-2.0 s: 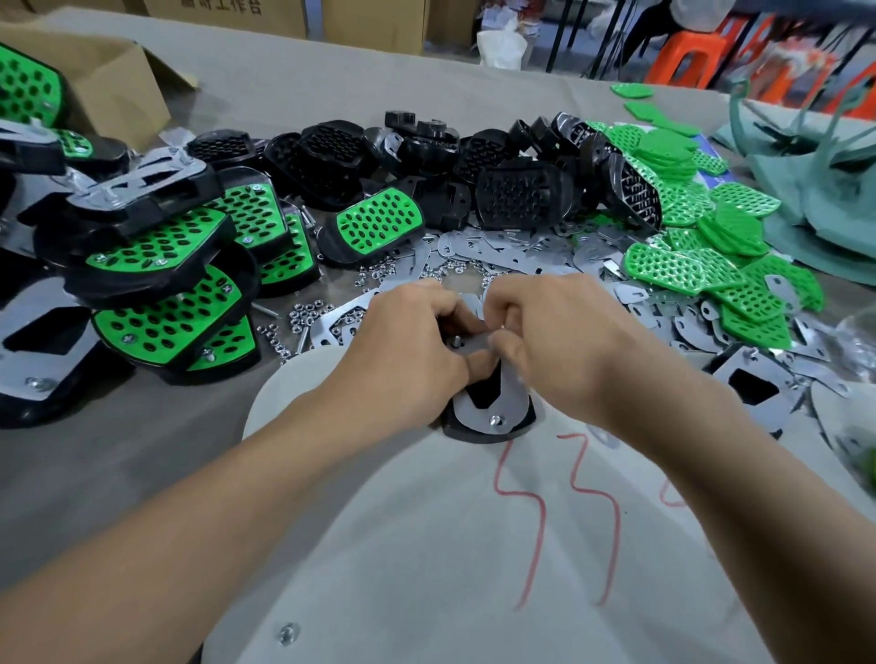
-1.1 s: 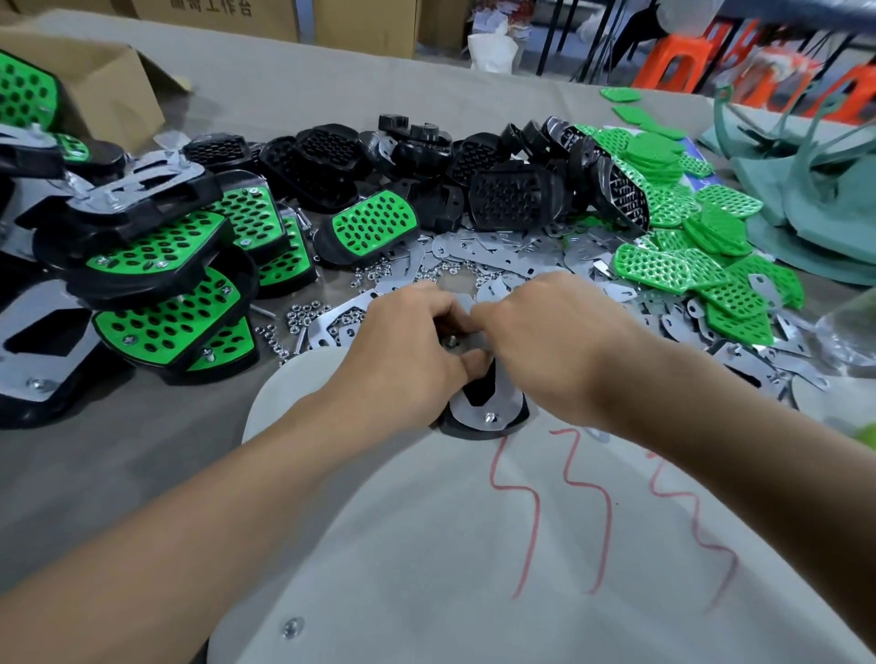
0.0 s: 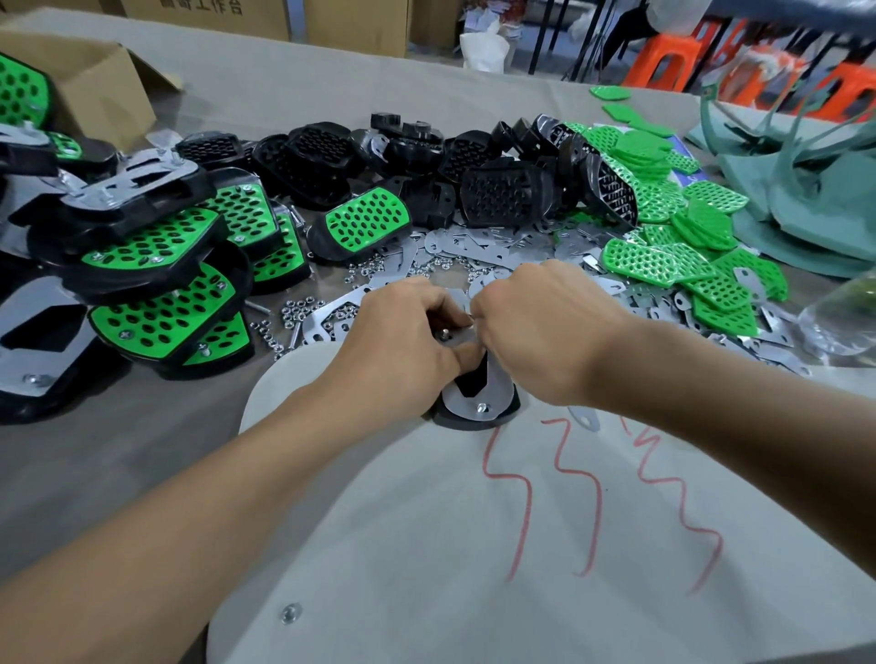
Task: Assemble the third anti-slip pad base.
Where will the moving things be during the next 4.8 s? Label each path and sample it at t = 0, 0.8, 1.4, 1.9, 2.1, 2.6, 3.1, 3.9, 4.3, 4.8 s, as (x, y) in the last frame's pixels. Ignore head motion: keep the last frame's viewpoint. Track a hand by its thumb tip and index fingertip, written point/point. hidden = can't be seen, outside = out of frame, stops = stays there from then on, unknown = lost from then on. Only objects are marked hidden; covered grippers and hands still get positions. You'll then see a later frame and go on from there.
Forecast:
black pad base with grey metal plate and green insert: (475, 378) (476, 380) (465, 420) stops
left hand: (478, 351)/(467, 334) (478, 355)/(467, 336) (474, 388)/(461, 366) (476, 393)/(463, 367) (479, 392)/(462, 365) (464, 395)/(454, 374) (477, 393)/(464, 370) stops
right hand: (499, 319)/(513, 332) (490, 322)/(499, 334) (496, 364)/(490, 367) (498, 367)/(503, 368) (503, 364)/(504, 370) (500, 373)/(496, 380) (488, 363)/(508, 373) (525, 382)/(506, 382) (481, 363)/(508, 367) (489, 364)/(465, 362)

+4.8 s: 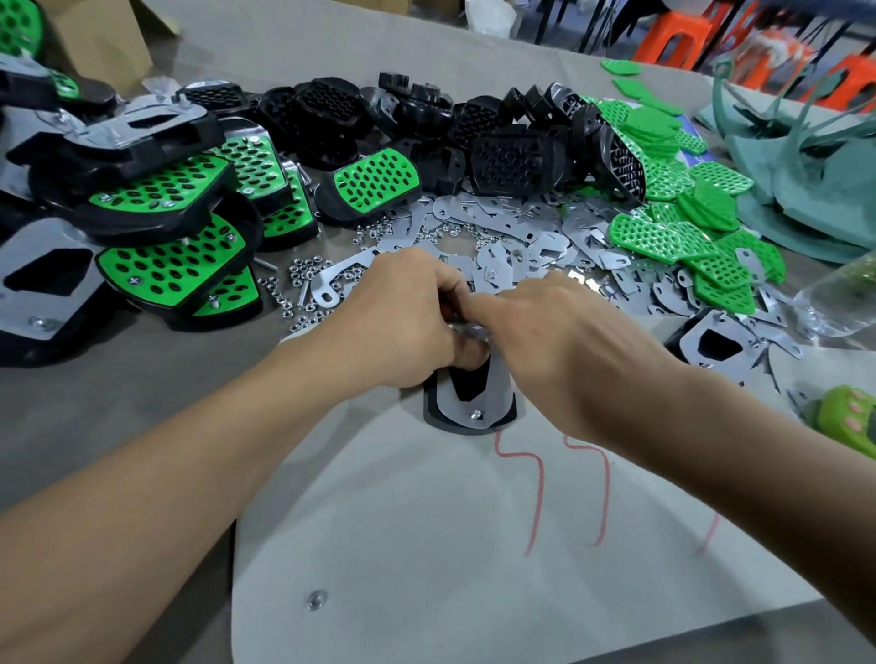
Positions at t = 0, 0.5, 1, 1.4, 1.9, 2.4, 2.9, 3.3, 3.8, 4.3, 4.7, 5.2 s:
black pad base with grey metal plate and green insert: (469, 379) (468, 380) (463, 352) (462, 341) (477, 332) (467, 323) stops
small steel nut: hidden hidden hidden hidden hidden (495, 316) (510, 333) (512, 333) (494, 351) (486, 356) (494, 356) (495, 356)
left hand: (482, 357)/(475, 330) (475, 354)/(472, 332) (466, 318)/(450, 303) (475, 299)/(450, 282) (485, 368)/(470, 355) (494, 366)/(470, 365) (484, 362)/(470, 365) (477, 360)/(472, 367) (484, 365)/(473, 364) stops
right hand: (498, 325)/(475, 323) (514, 336)/(507, 343) (512, 231)/(518, 261) (474, 214)/(469, 199) (487, 224)/(482, 213) (500, 323)/(488, 308) (520, 337)/(509, 323) (522, 334)/(515, 329) (496, 350)/(497, 359) (490, 348)/(491, 362) (520, 335)/(548, 380) (524, 338)/(499, 353)

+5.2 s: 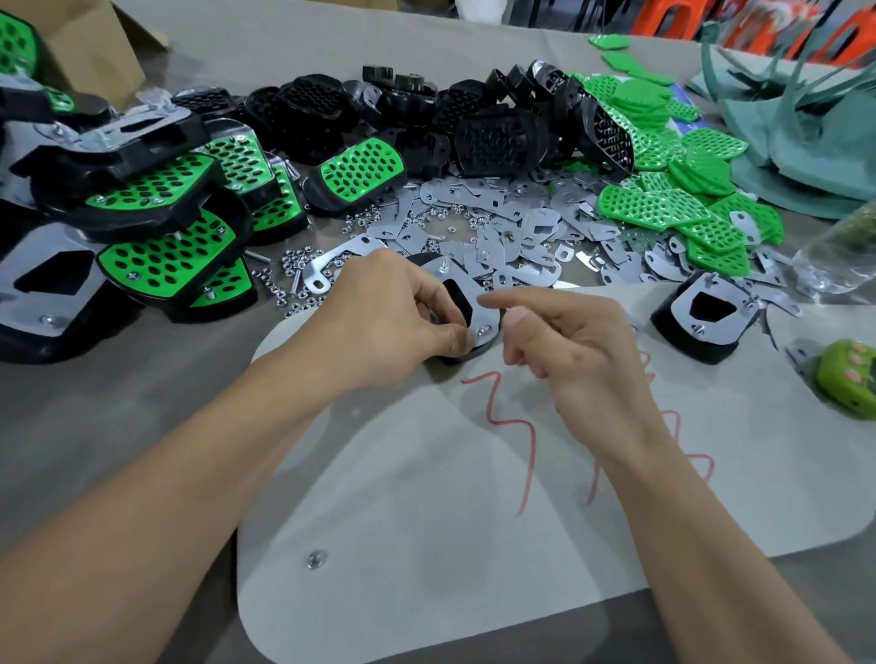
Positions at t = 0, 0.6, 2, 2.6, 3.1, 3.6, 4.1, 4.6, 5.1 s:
left hand: (474, 342)/(460, 337) (474, 342)/(458, 339) (463, 348)/(450, 343) (456, 339)/(450, 342) (463, 352)/(454, 344) (479, 351)/(461, 341) (473, 353)/(455, 342) stops
right hand: (507, 308)/(485, 326) (510, 316)/(479, 328) (478, 332)/(452, 327) (489, 350)/(479, 350) (493, 322)/(497, 347) (501, 326)/(508, 335) (503, 323)/(487, 331) (505, 323)/(483, 329) (494, 337)/(503, 340)

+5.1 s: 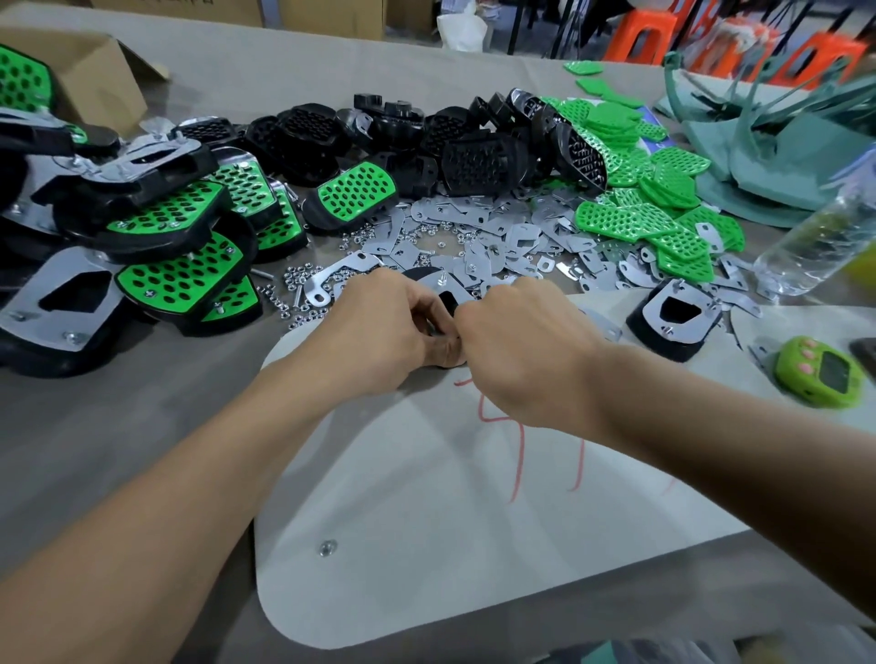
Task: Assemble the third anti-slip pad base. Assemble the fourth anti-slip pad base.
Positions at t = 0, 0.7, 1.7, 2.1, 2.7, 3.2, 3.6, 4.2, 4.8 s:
black pad base with grey metal plate and green insert: (441, 298) (438, 298) (185, 133) (120, 164) (104, 150) stops
black perforated pad base: hidden hidden hidden hidden (366, 140) (364, 85) (475, 283) (472, 316) (464, 325)
green perforated insert: hidden hidden hidden hidden hidden hidden (615, 193) (582, 205) (471, 320)
left hand: (463, 357)/(450, 350) (457, 356)/(448, 346) (104, 109)/(87, 70) outside (306, 167)/(319, 151) (334, 60)/(319, 72) (444, 256)/(473, 241) (439, 236)/(453, 241) (391, 318)/(425, 294)
right hand: (483, 341)/(491, 343) (489, 343)/(478, 339) (220, 91)/(196, 136) (221, 138)/(177, 98) (319, 167)/(333, 114) (379, 124)/(358, 61) (588, 249)/(581, 210) (605, 200)/(601, 151) (474, 347)/(471, 298)

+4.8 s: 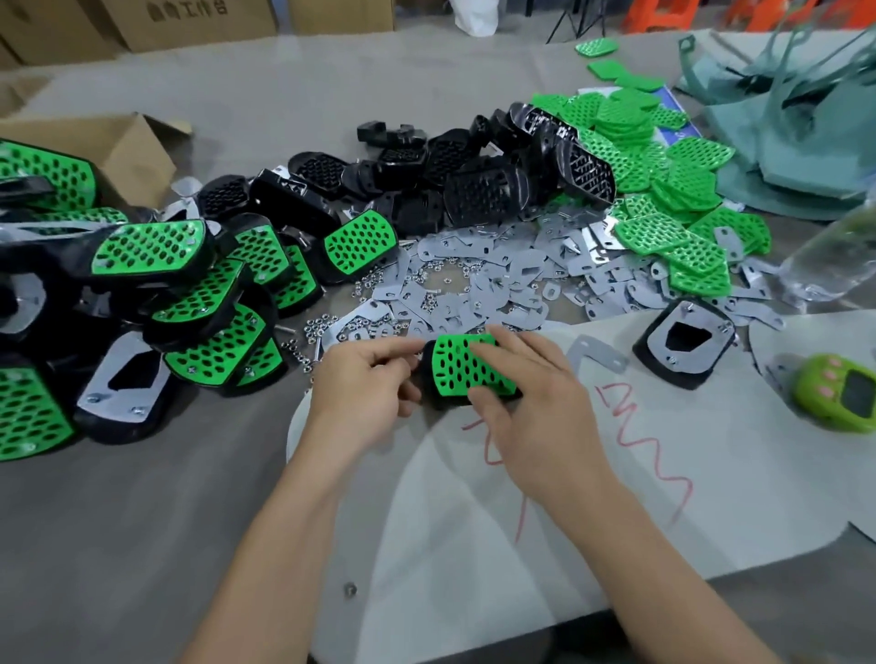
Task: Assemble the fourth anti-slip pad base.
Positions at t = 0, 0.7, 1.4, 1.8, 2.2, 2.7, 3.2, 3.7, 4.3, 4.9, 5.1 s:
black perforated pad base: (468, 368) (476, 369) (486, 364) (486, 365) (486, 378) (622, 422) (723, 429) (629, 365) (556, 329) (507, 294) (500, 288)
green perforated insert: (474, 364) (525, 345) (481, 363) (479, 366) (479, 382) (611, 429) (710, 443) (626, 380) (557, 342) (508, 306) (501, 299)
left hand: (401, 365)/(429, 342) (415, 370)/(434, 331) (430, 377)/(449, 345) (455, 368)/(454, 350) (451, 376)/(448, 359) (611, 395)/(621, 398) (721, 392)/(719, 373) (633, 318)/(632, 340) (553, 272)/(545, 325) (498, 292)/(517, 270) (495, 286)/(508, 263)
right hand: (477, 390)/(472, 344) (531, 344)/(512, 282) (490, 356)/(507, 323) (485, 360)/(504, 313) (485, 389)/(502, 343) (623, 402)/(626, 371) (722, 430)/(755, 387) (652, 370)/(660, 332) (571, 340)/(569, 293) (519, 297)/(506, 260) (512, 313)/(502, 257)

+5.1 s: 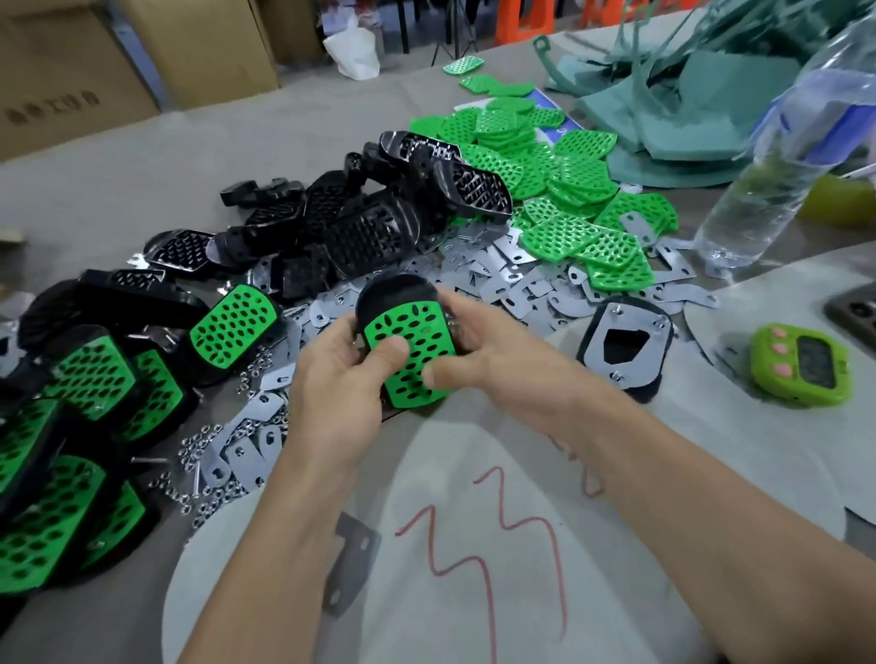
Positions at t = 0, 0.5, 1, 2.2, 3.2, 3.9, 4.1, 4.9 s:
black perforated pad base: (407, 342) (395, 345) (396, 341) (410, 324) (419, 296) (390, 356) (397, 365) (406, 379)
green perforated insert: (411, 355) (401, 355) (402, 352) (414, 336) (421, 306) (398, 371) (404, 381) (414, 395)
left hand: (399, 342)/(405, 313) (398, 373)/(398, 330) (408, 408)/(400, 330) (410, 320)/(401, 364) (408, 345)/(422, 339) (361, 297)/(374, 337) (375, 306)/(383, 339) (390, 322)/(400, 345)
right hand: (426, 370)/(399, 307) (423, 384)/(405, 352) (438, 402)/(403, 347) (417, 372)/(407, 338) (444, 359)/(413, 326) (430, 416)/(398, 392) (417, 334)/(407, 362) (430, 375)/(404, 355)

